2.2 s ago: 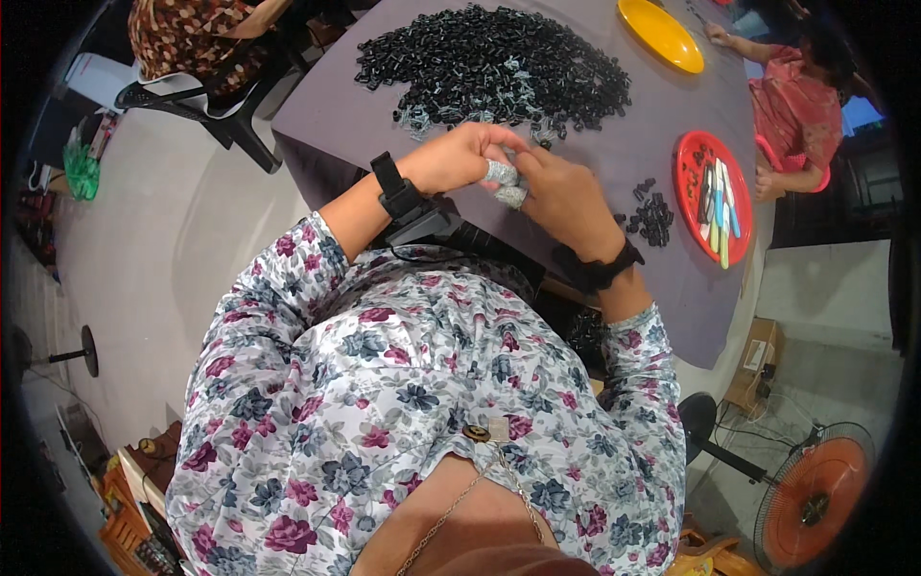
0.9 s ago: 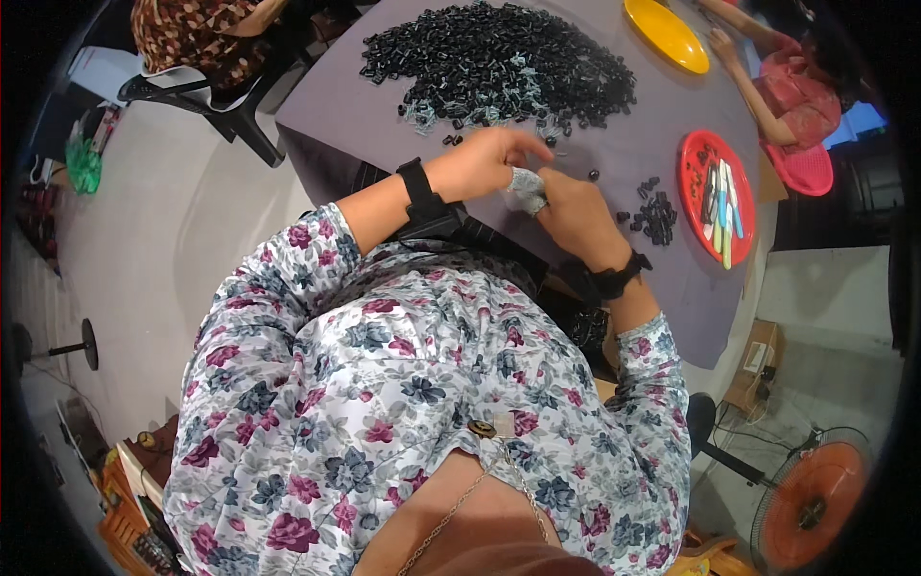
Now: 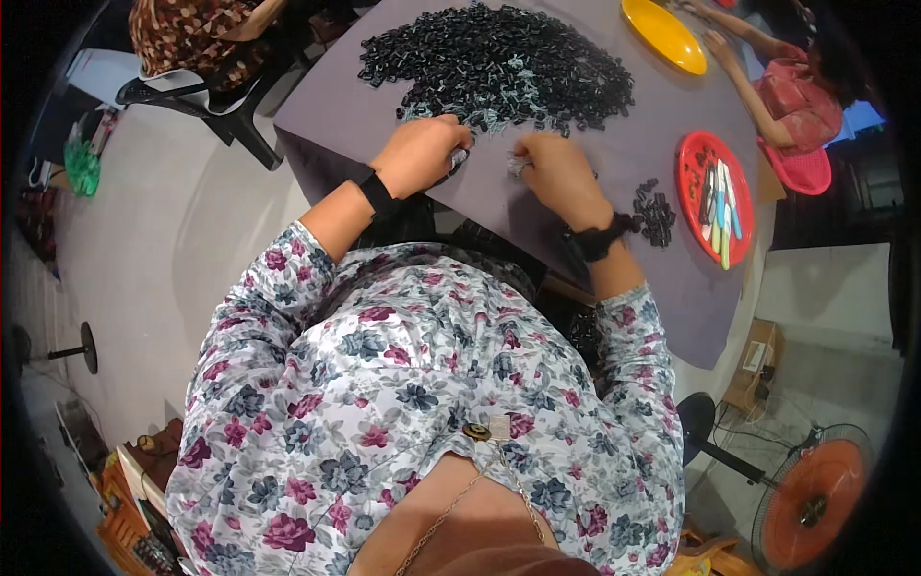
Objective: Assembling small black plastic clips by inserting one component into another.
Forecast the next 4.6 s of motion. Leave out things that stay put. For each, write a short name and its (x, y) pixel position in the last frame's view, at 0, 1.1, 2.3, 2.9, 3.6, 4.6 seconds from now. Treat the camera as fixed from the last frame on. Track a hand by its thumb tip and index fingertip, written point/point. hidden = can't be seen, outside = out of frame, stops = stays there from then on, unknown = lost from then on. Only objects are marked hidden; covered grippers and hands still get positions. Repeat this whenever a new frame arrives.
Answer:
small black plastic clip: hidden hidden (506, 148) (482, 139) (493, 133) (495, 127)
left hand: (444, 149)/(464, 144) (469, 131)/(486, 123) (487, 153)/(503, 150) (466, 136)/(474, 131) (476, 136)/(483, 132) (481, 127)/(489, 121)
right hand: (527, 163)/(522, 151) (537, 147)/(530, 136) (519, 158)/(511, 122) (500, 168)/(490, 153) (509, 140)/(500, 129) (512, 124)/(509, 116)

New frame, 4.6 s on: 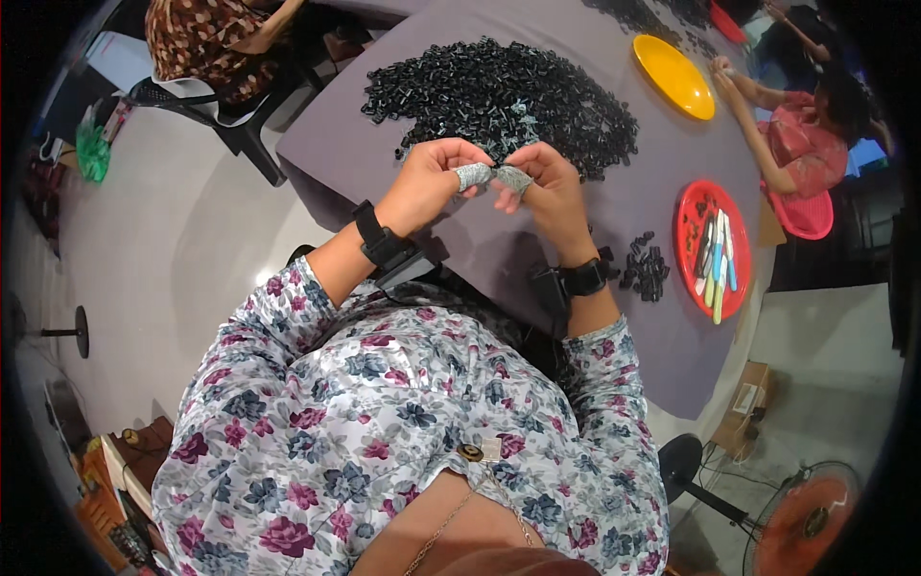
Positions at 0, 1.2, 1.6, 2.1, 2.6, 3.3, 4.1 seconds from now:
small black plastic clip: (494, 171) (478, 142) (459, 162) hidden hidden hidden hidden
left hand: (481, 170)/(489, 165) (476, 155)/(491, 137) (465, 181)/(479, 155) (475, 176)/(497, 153) (445, 188)/(461, 175) (470, 146)/(487, 129) (428, 148)/(439, 133)
right hand: (510, 170)/(508, 161) (474, 177)/(483, 149) (466, 199)/(472, 180) (466, 200)/(488, 196) (602, 189)/(608, 176) (508, 158)/(502, 132) (469, 169)/(458, 155)

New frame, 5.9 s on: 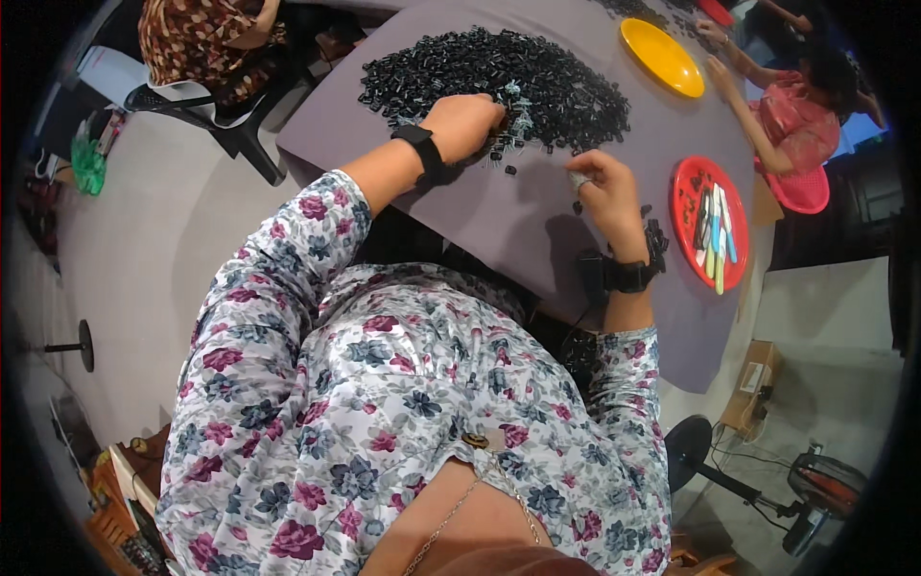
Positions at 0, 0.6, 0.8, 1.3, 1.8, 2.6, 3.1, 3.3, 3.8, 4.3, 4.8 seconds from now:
left hand: (480, 132)/(496, 124) (456, 136)/(478, 125) (479, 140)/(500, 132) (471, 117)/(484, 111) (464, 150)/(480, 146) (487, 152)/(490, 148) (483, 157)/(499, 151) (486, 155)/(502, 149) (483, 161)/(502, 155) (488, 147)/(502, 146) (488, 146)/(496, 151)
right hand: (579, 185)/(570, 170) (549, 169)/(541, 156) (548, 171)/(540, 158) (547, 174)/(542, 163) (550, 177)/(542, 163) (536, 165)/(531, 152) (512, 163)/(508, 149) (518, 164)/(512, 143) (520, 174)/(508, 147) (516, 159)/(517, 146) (518, 161)/(516, 146)

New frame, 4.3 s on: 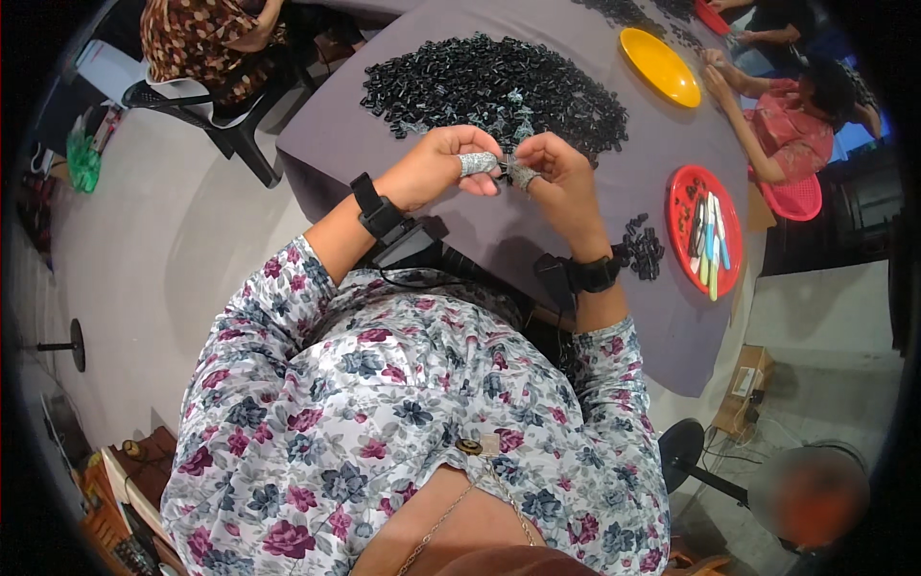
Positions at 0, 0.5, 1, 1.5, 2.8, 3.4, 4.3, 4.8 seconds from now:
right hand: (516, 170)/(518, 157) (518, 172)/(517, 156) (514, 171)/(510, 154) (523, 167)/(516, 145) (520, 175)/(511, 163) (517, 179)/(507, 165) (517, 182)/(510, 166) (512, 192)/(502, 164)

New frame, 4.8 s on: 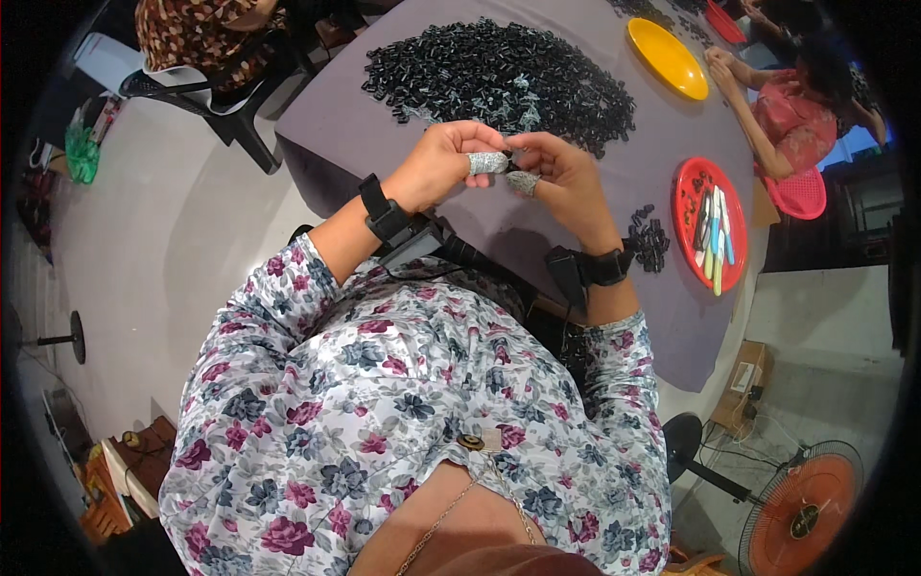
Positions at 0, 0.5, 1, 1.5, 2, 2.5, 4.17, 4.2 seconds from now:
small black plastic clip: (511, 158) (526, 165) (541, 171) (555, 177) hidden hidden hidden hidden
left hand: (495, 156)/(506, 147) (494, 174)/(508, 155) (484, 191)/(508, 167) (491, 156)/(503, 141) (481, 156)/(504, 145) (484, 148)/(503, 141) (458, 136)/(473, 128) (462, 136)/(474, 130)
right hand: (518, 179)/(508, 150) (514, 193)/(505, 170) (500, 206)/(502, 188) (553, 194)/(554, 178) (563, 174)/(554, 156) (543, 151)/(534, 140) (558, 170)/(552, 160) (558, 170)/(553, 159)

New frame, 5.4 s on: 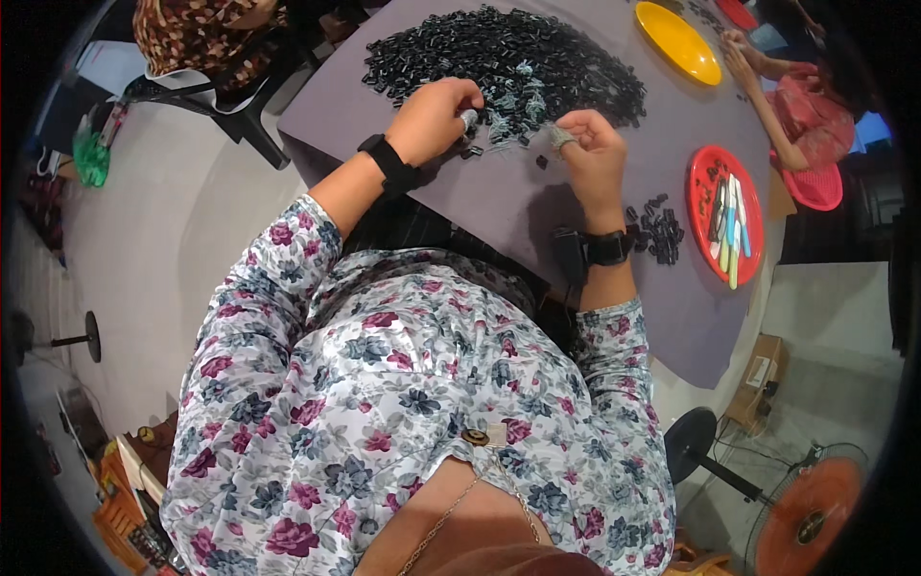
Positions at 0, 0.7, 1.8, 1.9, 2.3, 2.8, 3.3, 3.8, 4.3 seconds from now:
left hand: (464, 121)/(476, 111) (486, 98)/(501, 87) (503, 120)/(508, 121) (506, 118)/(512, 121) (506, 127)/(515, 128) (507, 137)/(517, 137) stops
right hand: (555, 136)/(557, 124) (549, 139)/(549, 128) (546, 138)/(550, 128) (545, 137)/(549, 125) (529, 137)/(529, 124) stops

